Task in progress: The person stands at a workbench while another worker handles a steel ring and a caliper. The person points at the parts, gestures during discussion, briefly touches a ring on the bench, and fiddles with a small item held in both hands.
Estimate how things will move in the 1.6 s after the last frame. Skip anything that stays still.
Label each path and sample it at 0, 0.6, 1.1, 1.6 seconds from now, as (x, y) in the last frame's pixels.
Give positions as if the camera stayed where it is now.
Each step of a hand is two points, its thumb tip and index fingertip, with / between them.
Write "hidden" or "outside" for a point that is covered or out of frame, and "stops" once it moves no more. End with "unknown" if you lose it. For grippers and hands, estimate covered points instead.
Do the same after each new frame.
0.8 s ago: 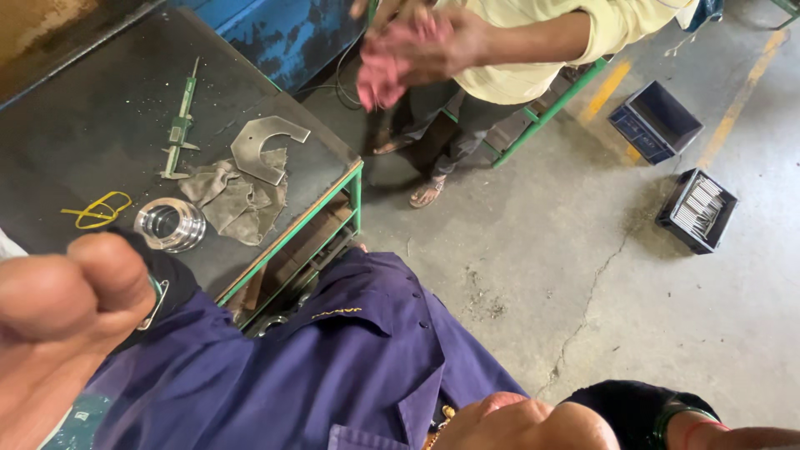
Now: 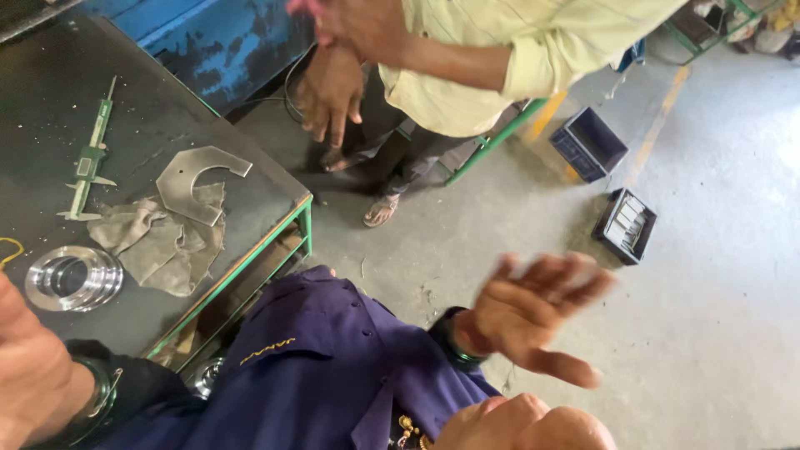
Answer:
left hand: outside/(65, 378) outside/(65, 235) unknown
right hand: (598, 384)/(609, 277) (444, 170)/(410, 203) (234, 187)/(247, 190) (503, 137)/(529, 4)

